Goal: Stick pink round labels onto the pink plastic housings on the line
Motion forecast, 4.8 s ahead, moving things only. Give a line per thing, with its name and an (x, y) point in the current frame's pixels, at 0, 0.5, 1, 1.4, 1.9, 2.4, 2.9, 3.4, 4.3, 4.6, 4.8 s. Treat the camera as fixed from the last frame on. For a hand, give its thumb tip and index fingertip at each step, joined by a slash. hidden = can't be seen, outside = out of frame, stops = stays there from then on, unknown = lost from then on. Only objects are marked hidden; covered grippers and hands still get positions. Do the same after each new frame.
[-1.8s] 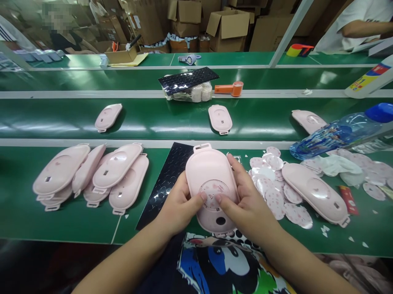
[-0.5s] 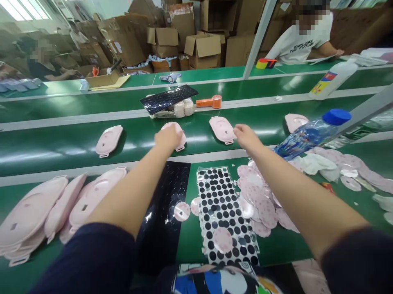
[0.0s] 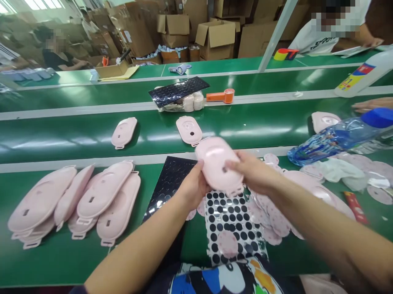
pink plastic housing: (219, 165) (202, 193) (198, 197) (215, 198) (214, 193) (214, 193) (215, 193) (211, 193) (211, 191) (216, 178) (217, 176)
small black round sticker: hidden hidden hidden hidden hidden hidden (228, 189) (229, 207) (228, 211) (222, 199) (219, 199)
left hand: (204, 160)/(208, 159) (200, 183)/(199, 178) (196, 189)/(195, 181) (209, 187)/(212, 184) (210, 182)/(211, 180) (210, 183)/(211, 179) (209, 185)/(211, 177) (206, 192)/(201, 172) (209, 198)/(201, 170) (220, 201)/(206, 175) (221, 200)/(207, 175)
right hand: (227, 154)/(224, 153) (232, 174)/(229, 175) (234, 173)/(231, 176) (235, 174)/(228, 176) (237, 174)/(230, 176) (238, 176)/(234, 178) (234, 187)/(232, 187) (237, 209)/(232, 209) (229, 207)/(226, 177) (224, 196)/(225, 175) (223, 194)/(227, 175)

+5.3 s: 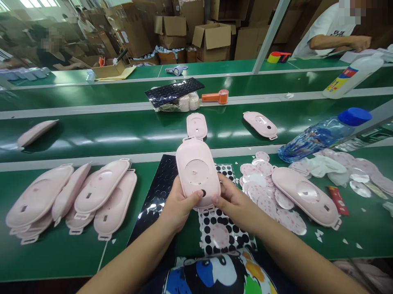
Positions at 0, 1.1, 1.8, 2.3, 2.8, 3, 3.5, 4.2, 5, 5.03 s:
pink plastic housing: (198, 173) (202, 186) (203, 184) (204, 185) (176, 145) (168, 133) (195, 133) stops
pink plastic housing: (196, 127) (196, 127) (196, 127) (196, 127) (236, 125) (239, 124) (206, 154) (183, 155) (186, 158) (187, 159)
pink round label: hidden (235, 171) (207, 192) (205, 193) (177, 144) (168, 131) (195, 132) stops
small black round sticker: (203, 193) (211, 207) (209, 217) (206, 218) (180, 159) (171, 137) (198, 137) stops
left hand: (205, 189)/(193, 172) (212, 206)/(194, 177) (200, 187)/(193, 174) (199, 187)/(195, 170) (175, 143)/(170, 137) (167, 125)/(161, 123) (199, 149)/(202, 149) (176, 159)/(177, 152) (179, 163)/(181, 153) (181, 164)/(181, 154)
right hand: (211, 195)/(208, 174) (241, 172)/(245, 173) (211, 193)/(222, 162) (210, 193)/(224, 159) (234, 137)/(246, 122) (244, 122)/(249, 122) (221, 157)/(218, 158) (215, 183)/(212, 183) (215, 180)/(214, 181) (215, 179)/(214, 180)

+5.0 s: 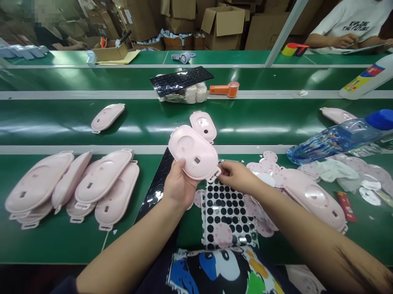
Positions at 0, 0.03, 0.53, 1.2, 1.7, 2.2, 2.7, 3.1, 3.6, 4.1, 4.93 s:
pink plastic housing: (193, 153) (194, 154) (195, 153) (202, 150) (199, 152) (205, 153) (187, 164) (200, 173) (214, 186) (215, 199) (210, 123)
pink round label: hidden hidden hidden hidden hidden hidden hidden (272, 173) (215, 192) (216, 197) (210, 121)
small black round sticker: hidden hidden hidden (222, 171) (221, 174) (220, 181) (191, 183) (201, 193) (219, 217) (216, 228) (211, 128)
left hand: (185, 157)/(186, 147) (187, 159)/(186, 148) (188, 158)/(194, 148) (207, 166)/(188, 148) (205, 170)/(187, 150) (208, 175)/(190, 149) (185, 172)/(179, 156) (199, 180)/(191, 161) (215, 207)/(206, 170) (212, 194)/(207, 171) (212, 118)/(208, 118)
right hand: (220, 177)/(219, 178) (220, 176)/(219, 177) (218, 181)/(215, 181) (229, 175)/(226, 174) (227, 177)/(226, 174) (221, 177)/(223, 154) (268, 178)/(262, 169) (281, 172)/(279, 174) (225, 208)/(214, 200) (219, 202)/(212, 199) (254, 206)/(243, 202)

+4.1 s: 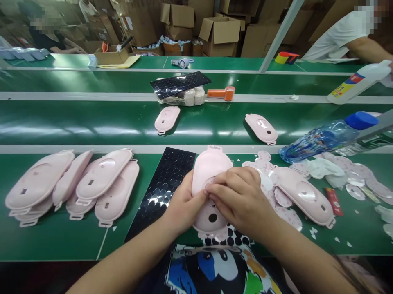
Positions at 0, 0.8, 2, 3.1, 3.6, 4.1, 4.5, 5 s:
pink plastic housing: (212, 191) (207, 125) (256, 128) stops
pink plastic housing: (167, 119) (167, 119) (194, 167) (212, 196) (211, 195) (191, 179) (208, 164) (214, 162)
pink round label: (212, 191) (207, 123) (257, 126) stops
pink round label: hidden hidden (245, 172) (215, 203) (213, 199) (192, 176) (206, 160) (215, 161)
small black round sticker: (212, 218) (209, 129) (259, 132) stops
left hand: (209, 187)/(205, 167) (210, 119)/(206, 120) (198, 189)/(193, 161) (207, 195)/(198, 167) (206, 196)/(199, 168) (187, 179)/(183, 165) (206, 165)/(199, 155) (213, 167)/(201, 152)
right hand: (215, 193)/(209, 191) (249, 200)/(238, 197) (253, 169)/(255, 171) (218, 195)/(238, 155) (225, 196)/(239, 149) (239, 195)/(232, 193) (236, 193)/(231, 192) (238, 183)/(236, 183)

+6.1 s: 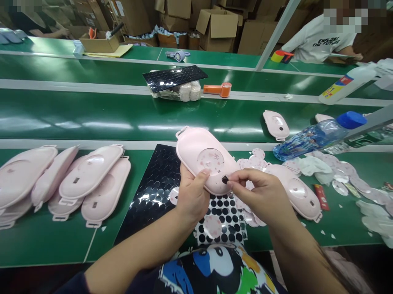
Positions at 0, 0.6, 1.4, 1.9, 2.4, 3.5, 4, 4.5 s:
pink plastic housing: (208, 161) (212, 162) (183, 117) (229, 116) stops
pink plastic housing: (91, 172) (91, 172) (91, 172) (89, 174) (109, 150) (169, 206) (170, 206) (164, 204)
pink round label: (211, 161) (217, 168) (183, 115) (230, 114) stops
small black round sticker: (225, 180) hidden hidden (233, 119) stops
small black round sticker: hidden hidden hidden hidden hidden (180, 237) (180, 238) (179, 229)
left hand: (208, 168)/(188, 148) (210, 172)/(191, 149) (184, 112)/(181, 110) (105, 145)/(102, 146) (124, 156)/(112, 141) (167, 205)/(155, 179) (167, 206)/(157, 180) (164, 203)/(150, 176)
right hand: (233, 183)/(230, 182) (224, 187)/(230, 160) (226, 186)/(225, 170) (236, 201)/(232, 192) (212, 198)/(209, 198) (195, 243)/(180, 246) (194, 243)/(180, 245) (191, 241)/(178, 233)

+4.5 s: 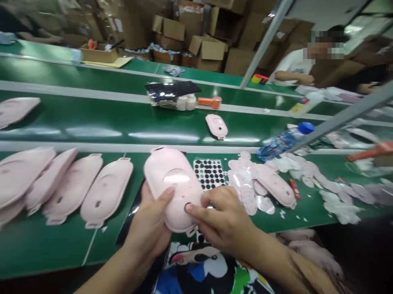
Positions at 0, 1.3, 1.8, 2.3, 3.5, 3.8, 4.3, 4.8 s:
pink plastic housing: (174, 189) (198, 170) (201, 172) (183, 176) (204, 189) (199, 189) (199, 191) (200, 187)
pink round label: hidden hidden hidden hidden (215, 187) (203, 189) (201, 195) (202, 192)
small black round sticker: (188, 207) (210, 198) (203, 197) (182, 193) (212, 209) (209, 213) (199, 218) (196, 213)
right hand: (199, 216)/(187, 210) (210, 205)/(209, 178) (218, 216)/(200, 187) (268, 180)/(261, 173) (225, 184)/(219, 177) (211, 192)/(207, 189) (206, 199)/(204, 193) (205, 190)/(222, 164)

